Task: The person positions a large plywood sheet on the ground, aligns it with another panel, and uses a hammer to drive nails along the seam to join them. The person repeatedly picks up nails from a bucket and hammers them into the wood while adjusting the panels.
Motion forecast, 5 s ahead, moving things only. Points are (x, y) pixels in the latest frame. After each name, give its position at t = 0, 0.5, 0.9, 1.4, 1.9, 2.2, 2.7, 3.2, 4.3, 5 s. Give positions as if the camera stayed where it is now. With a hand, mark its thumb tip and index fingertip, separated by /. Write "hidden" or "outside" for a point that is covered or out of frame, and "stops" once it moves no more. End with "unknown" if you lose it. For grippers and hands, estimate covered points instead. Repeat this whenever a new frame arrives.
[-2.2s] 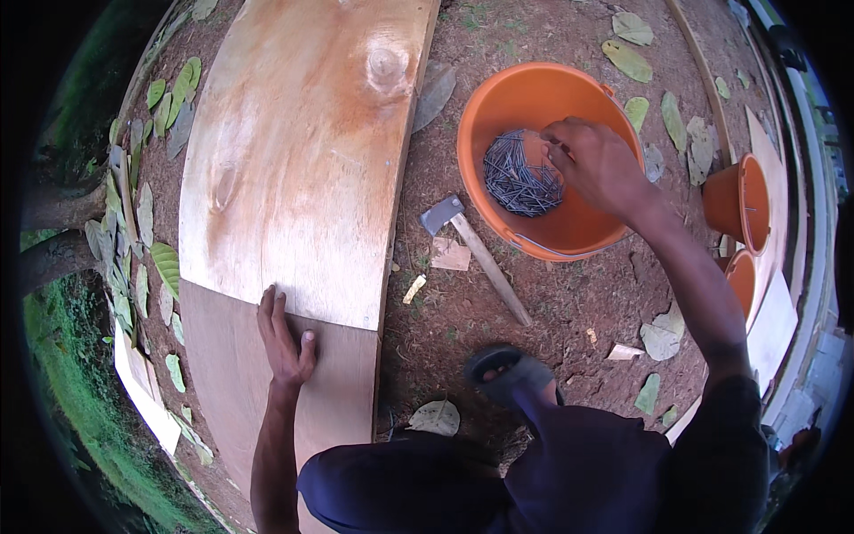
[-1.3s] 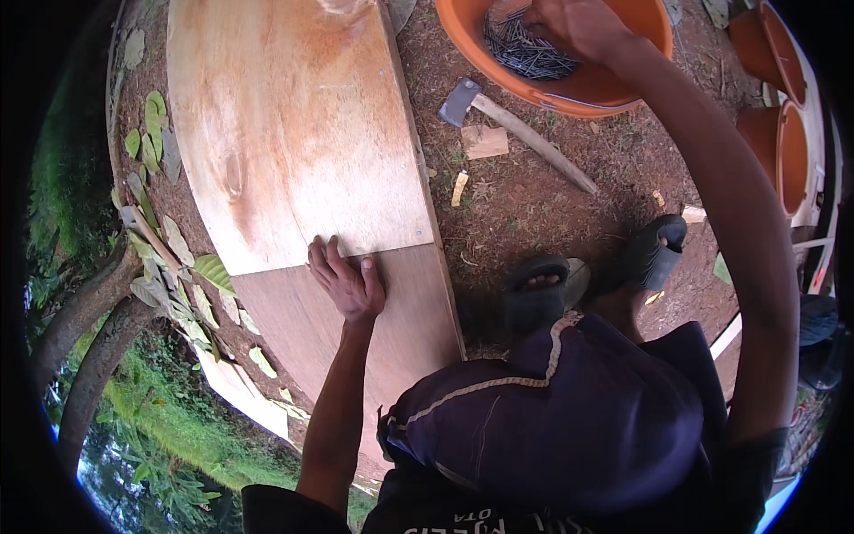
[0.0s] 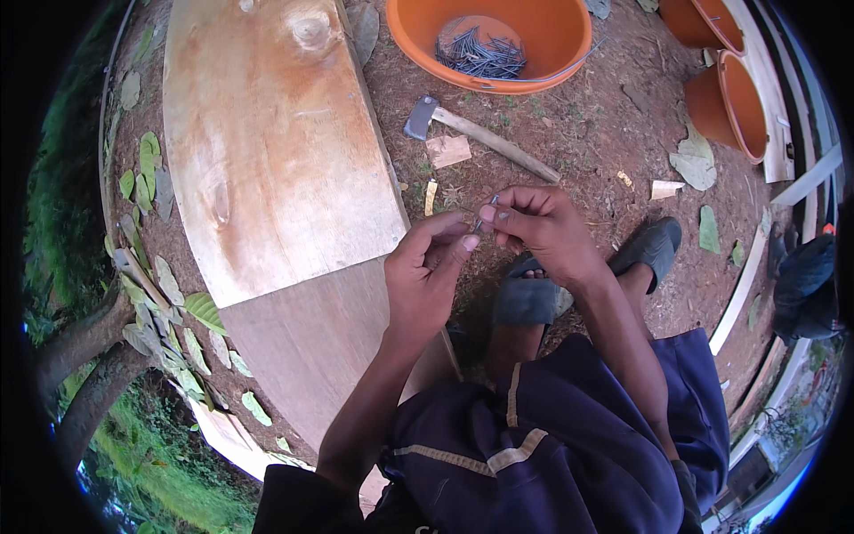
small hatchet with wooden handle: (474, 131) (474, 131) (474, 131) (470, 130) (460, 170) (455, 271) (435, 304) (416, 357) (406, 381) (418, 390)
steel nail: (488, 212) (442, 275) (438, 279) (383, 267) (392, 268) (394, 268) (399, 269) (404, 270) (410, 260) (410, 260)
left hand: (466, 241)/(460, 220) (443, 297)/(446, 276) (453, 293)/(456, 289) (393, 266)/(393, 263) (403, 269)/(401, 261) (403, 272)/(403, 261) (406, 274)/(406, 263) (404, 275)/(403, 263) (357, 234)/(352, 229) (356, 230)/(352, 227)
right hand: (486, 214)/(482, 222) (469, 275)/(464, 268) (450, 281)/(449, 283) (503, 168)/(507, 135) (496, 200)/(509, 202) (504, 298)/(521, 281) (491, 325)/(503, 304) (481, 358)/(494, 329) (475, 366)/(481, 331) (479, 356)/(485, 324)

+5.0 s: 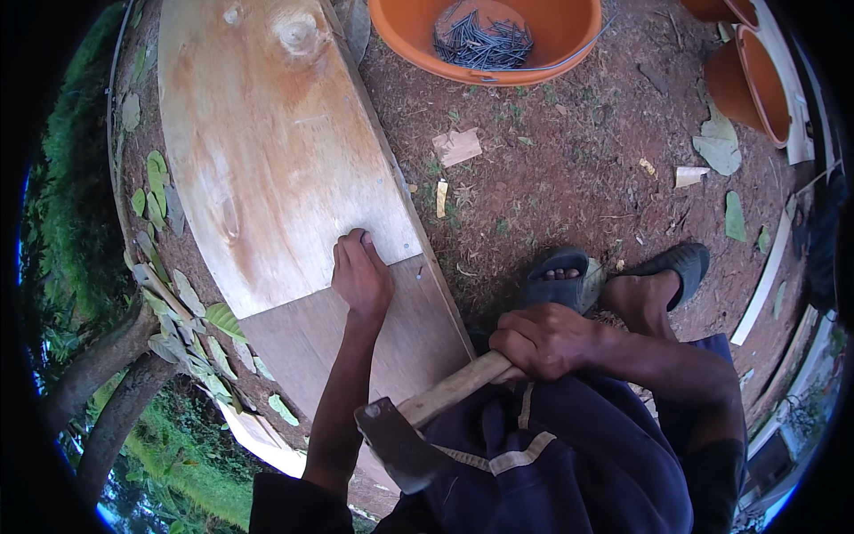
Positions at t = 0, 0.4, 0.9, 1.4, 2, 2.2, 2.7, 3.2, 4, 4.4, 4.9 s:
small hatchet with wooden handle: (434, 403) (458, 415) (450, 307) (456, 421) (423, 346) (463, 279) (420, 395) (459, 269) (439, 312) (466, 286) (480, 252)
steel nail: hidden hidden hidden hidden hidden hidden hidden hidden hidden (332, 262) (385, 283)
left hand: (367, 236)/(363, 232) (367, 235)/(364, 232) (365, 234)/(361, 230) (366, 235)/(363, 231) (366, 232)/(361, 227) (364, 233)/(360, 228) (368, 232)/(363, 228) (364, 236)/(359, 231) (360, 234)/(354, 229) (341, 264)/(335, 259) (387, 287)/(390, 274)
right hand: (496, 366)/(503, 331) (503, 374)/(503, 337) (507, 326)/(520, 304) (504, 365)/(506, 339) (487, 345)/(501, 319) (507, 303)/(523, 291) (492, 362)/(496, 335) (502, 307)/(522, 291) (497, 324)/(512, 299) (510, 304)/(526, 286) (520, 278)/(538, 263)

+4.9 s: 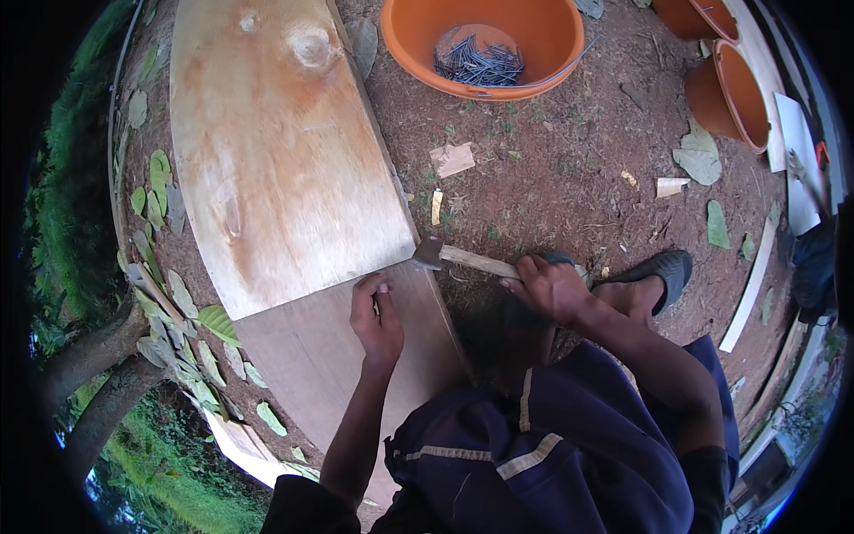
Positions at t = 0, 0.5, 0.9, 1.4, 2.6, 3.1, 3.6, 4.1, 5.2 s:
small hatchet with wooden handle: (470, 260) (516, 206) (516, 206) (516, 206) (511, 282) (476, 285) (475, 312) (478, 338) (460, 366)
orange bucket of nails: (482, 40) (482, 40) (535, 73) (640, 138) (643, 148) stops
steel nail: (379, 287) hidden hidden hidden hidden (407, 302) (417, 314) (423, 322) hidden
left hand: (381, 291)/(384, 278) (395, 296)/(391, 277) (405, 288)/(390, 269) (401, 277)/(383, 256) (377, 282)/(380, 270) (407, 305)/(403, 296) (423, 315)/(420, 307) (428, 326)/(424, 316) (434, 335)/(407, 321)
right hand: (508, 284)/(525, 271) (544, 110)/(539, 113) (608, 102)/(603, 110) (644, 216)/(627, 212) (532, 319)/(531, 324) (501, 342)/(507, 333) (509, 365)/(518, 352) (516, 377)/(521, 362) (505, 391)/(520, 374)

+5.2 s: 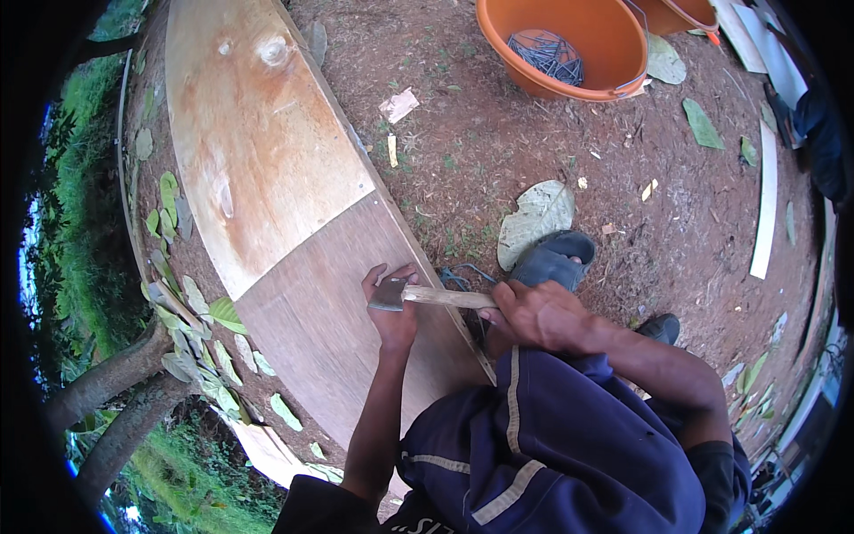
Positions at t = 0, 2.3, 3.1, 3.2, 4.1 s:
small hatchet with wooden handle: (435, 296) (446, 275) (454, 284) (481, 307) (462, 257)
left hand: (414, 278)/(384, 266) (375, 208)/(368, 194) (378, 206)/(371, 189) stops
right hand: (488, 318)/(507, 302) (493, 297)/(511, 276) (493, 308)/(509, 281) (494, 314)/(506, 285) (503, 278)/(516, 263)

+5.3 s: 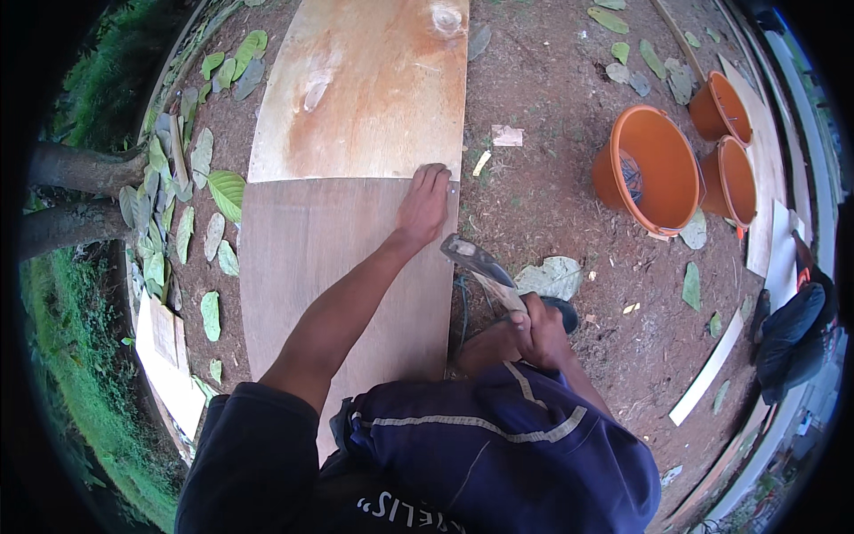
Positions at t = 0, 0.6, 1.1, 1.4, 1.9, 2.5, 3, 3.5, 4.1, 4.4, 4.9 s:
small hatchet with wooden handle: (491, 280) (485, 284) (492, 287) (461, 282) (540, 348) (499, 268) (557, 243) (562, 258) stops
left hand: (442, 191)/(447, 173) (438, 188)/(447, 168) (438, 192)/(448, 173) (434, 193)/(446, 172) (433, 194)/(447, 175) (436, 187)/(448, 170) (435, 186)/(441, 170) (439, 186)/(432, 162) (432, 202)/(414, 176) (388, 365)/(357, 347) (398, 421)/(358, 415)
right hand: (506, 322)/(519, 309) (506, 314)/(520, 312) (507, 322)/(516, 307) (491, 317)/(508, 310) (509, 330)/(516, 315) (516, 305)/(527, 305) (574, 280)/(581, 274) (647, 231)/(633, 226) (531, 214)/(530, 215) (522, 176)/(511, 184) (626, 262)/(563, 287)

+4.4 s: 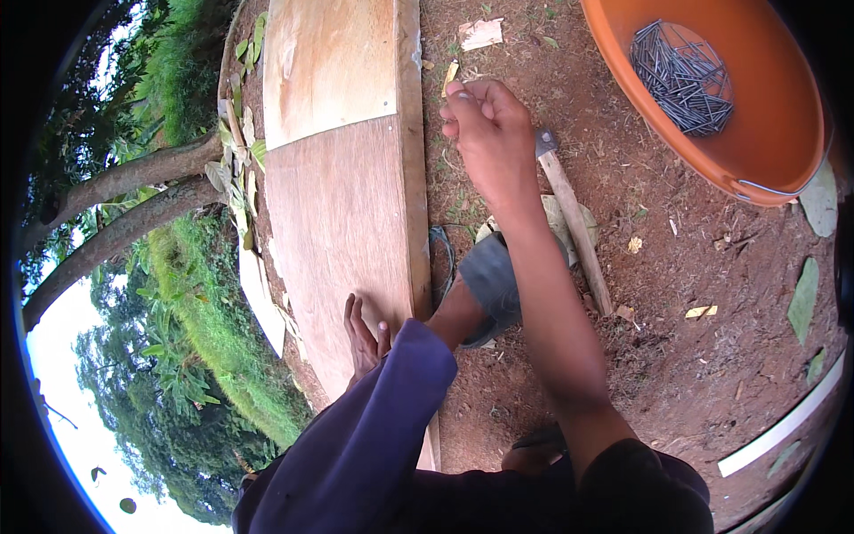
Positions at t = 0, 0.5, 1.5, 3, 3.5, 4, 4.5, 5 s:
small bunch of steel nails: hidden hidden hidden hidden hidden (733, 10) (550, 361) (525, 348)
left hand: (383, 313)/(360, 291) (418, 365)/(383, 351) (462, 437)/(465, 431) (494, 438)/(511, 434) (468, 363)/(464, 357) (512, 348)/(511, 341) (544, 386)/(547, 368) (518, 356)/(517, 347)
right hand: (450, 90)/(451, 104) (100, 334)/(148, 328) (518, 359)/(523, 332) (679, 29)/(681, 31) (688, 31)/(690, 33) (742, 12)/(739, 7) (554, 348)/(553, 339) (531, 344)/(535, 330)

